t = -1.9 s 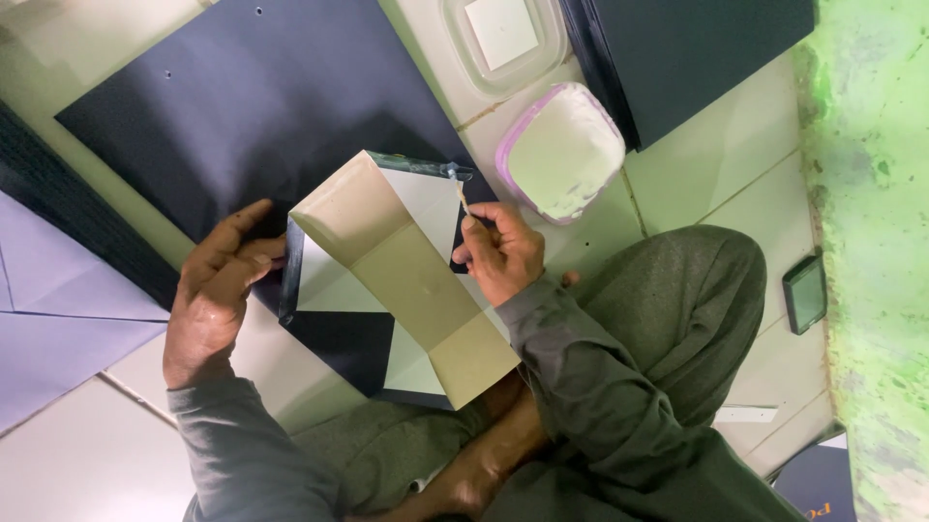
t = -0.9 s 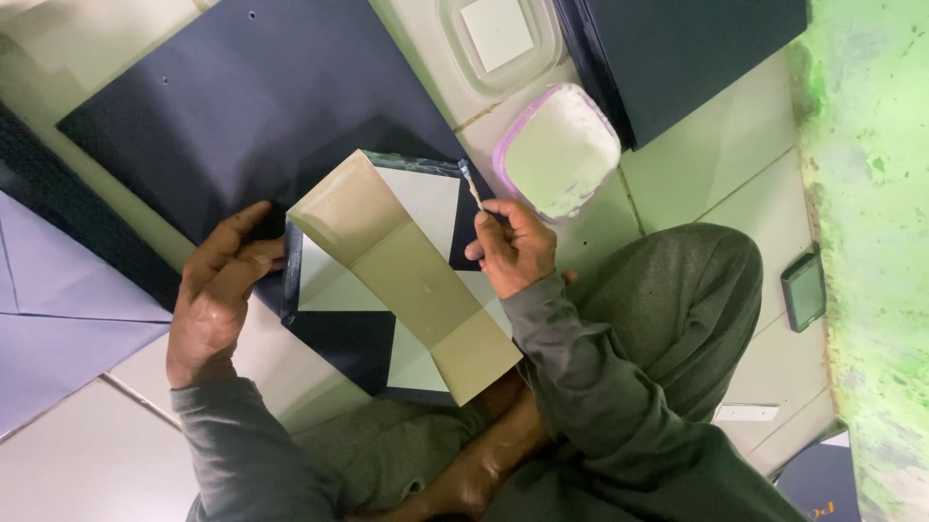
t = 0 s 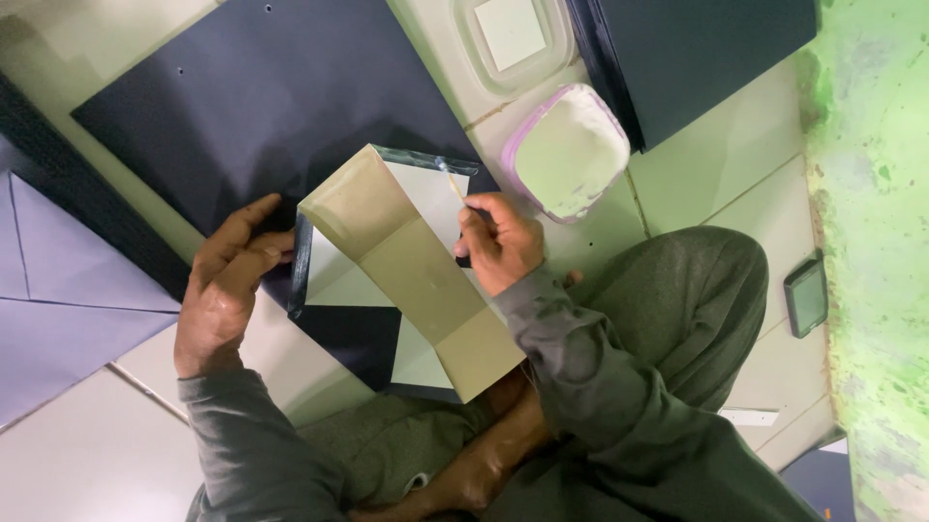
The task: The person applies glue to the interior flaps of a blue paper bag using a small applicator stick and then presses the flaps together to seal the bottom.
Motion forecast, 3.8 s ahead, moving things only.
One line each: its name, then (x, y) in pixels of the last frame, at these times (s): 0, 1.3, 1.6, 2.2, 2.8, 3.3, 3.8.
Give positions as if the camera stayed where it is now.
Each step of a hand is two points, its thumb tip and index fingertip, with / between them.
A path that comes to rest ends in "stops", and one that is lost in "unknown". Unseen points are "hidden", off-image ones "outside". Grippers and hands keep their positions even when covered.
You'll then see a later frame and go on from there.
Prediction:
small glue applicator stick: (456, 188) (474, 197) (439, 186) (469, 193) (404, 184) (456, 196) (439, 192)
right hand: (467, 213)/(461, 207) (482, 221)/(477, 216) (447, 211)/(444, 204) (479, 219)/(472, 213) (414, 209)/(410, 204) (466, 222)/(464, 215) (445, 216)/(442, 208)

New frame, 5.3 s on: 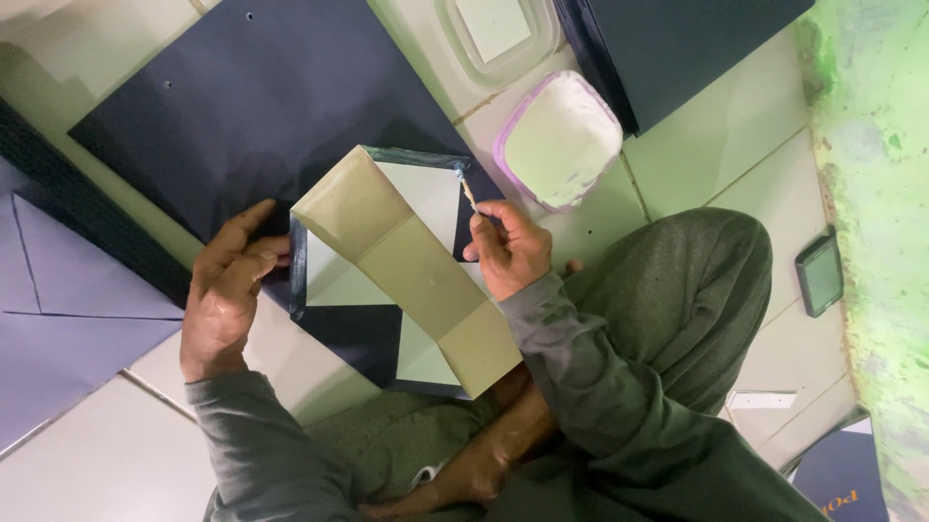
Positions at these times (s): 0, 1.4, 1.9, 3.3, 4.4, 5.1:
navy blue POLO paper bag: (322, 188) (328, 188) (322, 187) (343, 216) (348, 194) (358, 180)
small glue applicator stick: (469, 196) (395, 183) (451, 190) (574, 181) hidden hidden
left hand: (265, 263)/(273, 200) (264, 259)/(274, 198) (266, 258)/(270, 199) (304, 364)/(271, 351) (285, 405)/(320, 382) (284, 400)/(318, 377)
right hand: (475, 219)/(471, 213) (406, 207)/(402, 202) (467, 216)/(461, 211) (612, 164)/(626, 151) (324, 222)/(305, 230) (340, 268)/(326, 257)

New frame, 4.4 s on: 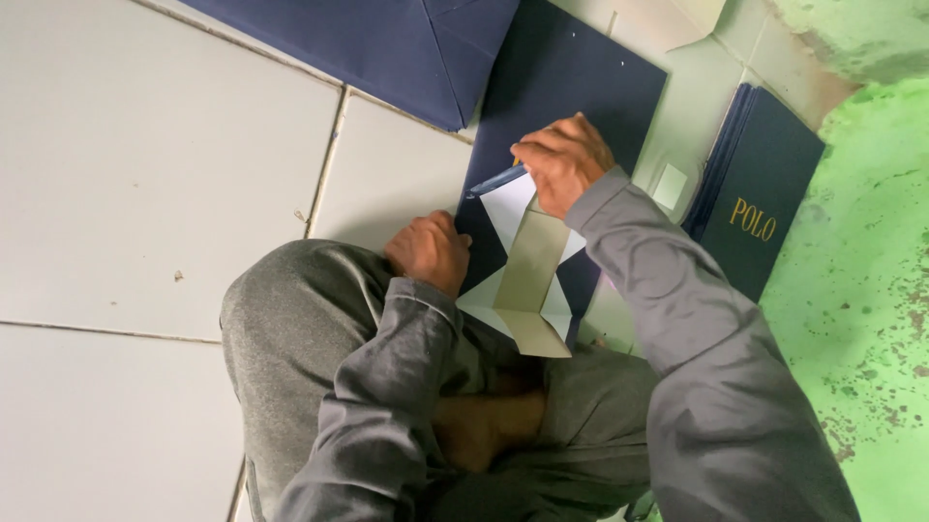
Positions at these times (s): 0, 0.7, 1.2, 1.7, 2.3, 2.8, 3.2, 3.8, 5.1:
navy blue POLO paper bag: (555, 167) (566, 167) (559, 171) (555, 176) (543, 176) (542, 180) (535, 182) (554, 179) (530, 169)
small glue applicator stick: hidden hidden hidden (667, 311) hidden hidden hidden (636, 298) (649, 300)
left hand: (424, 229)/(443, 243) (426, 225)/(455, 237) (444, 222)/(448, 242) (474, 241)/(435, 243) (539, 146)/(544, 127) (533, 152)/(537, 137) (529, 159)/(535, 145) (532, 199)/(549, 182) (526, 264)/(523, 235)
right hand: (531, 163)/(517, 153) (486, 196)/(483, 181) (517, 191)/(520, 169) (640, 156)/(635, 158) (619, 182)/(622, 148) (623, 231)/(619, 189) (610, 240)/(613, 193) (630, 308)/(628, 312) (524, 258)/(544, 226)

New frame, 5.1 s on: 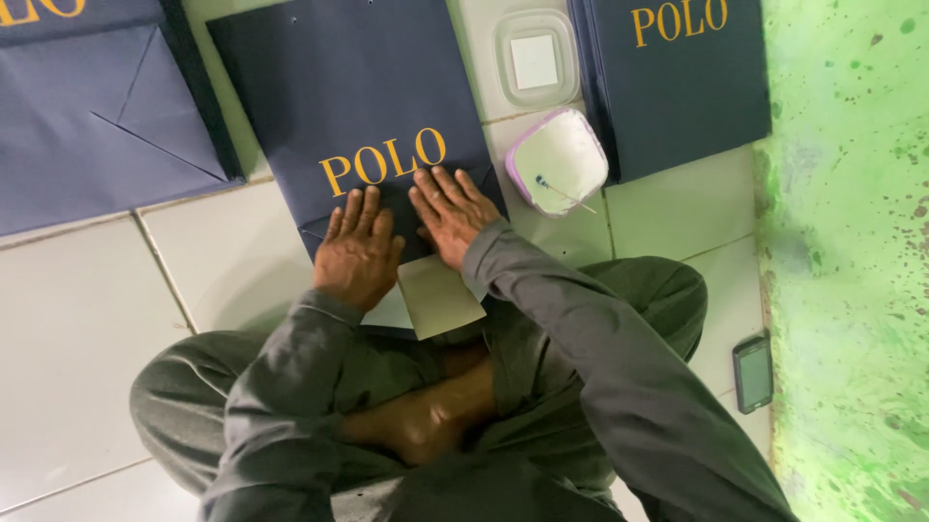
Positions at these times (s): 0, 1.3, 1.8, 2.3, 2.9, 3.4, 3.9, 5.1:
navy blue POLO paper bag: (377, 145) (369, 148) (365, 136) (371, 144) (370, 147) (373, 148) (370, 152) (373, 166)
left hand: (400, 241)/(388, 215) (376, 242)/(320, 209) (369, 234)/(314, 200) (369, 236)/(316, 200) (367, 238)/(316, 201) (368, 239)/(317, 203) (369, 242)/(316, 207) (398, 285)/(322, 226)
right hand: (419, 230)/(410, 192) (418, 220)/(457, 163) (411, 213)/(452, 157) (415, 256)/(443, 188) (415, 275)/(432, 214) (419, 248)/(456, 188) (425, 240)/(461, 181) (440, 243)/(440, 219)

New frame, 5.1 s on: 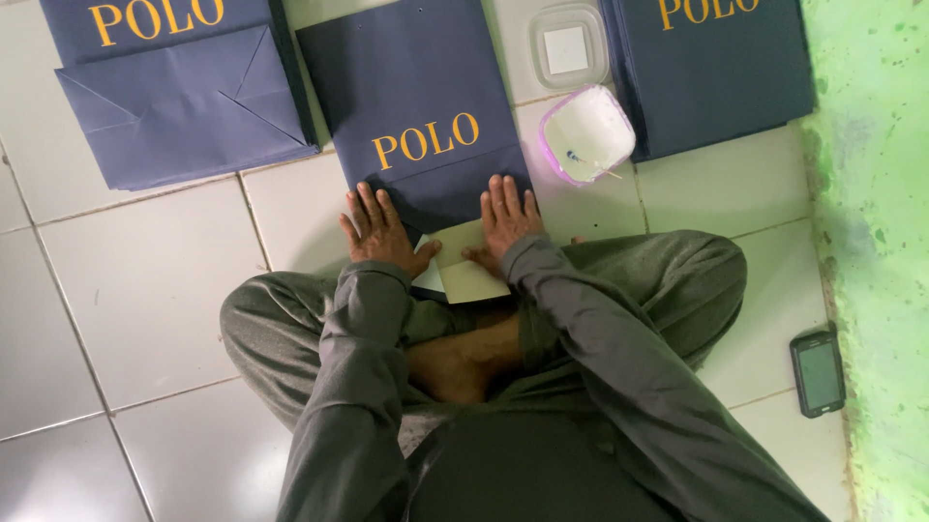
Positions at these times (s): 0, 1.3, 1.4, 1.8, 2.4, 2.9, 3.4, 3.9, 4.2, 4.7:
left hand: (440, 247)/(379, 192) (367, 193)/(357, 188) (369, 196)/(359, 188) (364, 192)/(360, 187) (362, 195)/(353, 190) (363, 205)/(361, 194) (380, 206)/(370, 194) (377, 209)/(367, 196) (378, 209)/(371, 199) (369, 205)/(365, 194)
right hand: (481, 217)/(480, 191) (400, 242)/(390, 190) (393, 249)/(382, 196) (386, 257)/(372, 201) (427, 271)/(414, 225) (430, 283)/(427, 236) (430, 243)/(440, 242) (404, 221)/(421, 209) (390, 215)/(405, 206) (408, 226)/(416, 221)

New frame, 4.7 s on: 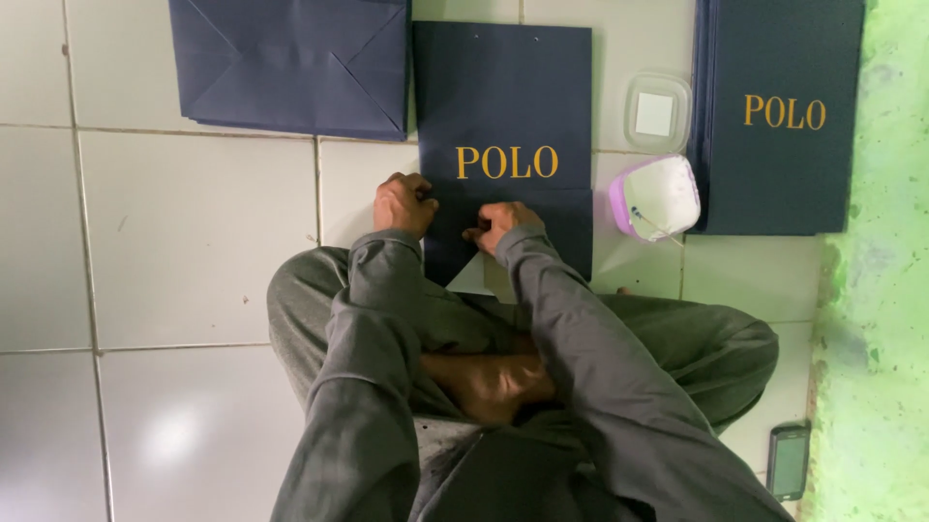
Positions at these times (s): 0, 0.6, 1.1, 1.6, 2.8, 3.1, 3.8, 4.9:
left hand: (431, 202)/(430, 190) (422, 194)/(429, 189) (421, 195)/(424, 193) (417, 194)/(421, 190) (414, 184)/(417, 183) (428, 194)/(416, 182) (449, 240)/(459, 197) (480, 230)/(458, 189)
right hand: (474, 235)/(481, 232) (442, 192)/(454, 197) (457, 221)/(467, 216) (482, 243)/(492, 243) (445, 189)/(460, 199) (451, 207)/(467, 214) (459, 235)/(461, 196) (535, 250)/(563, 211)

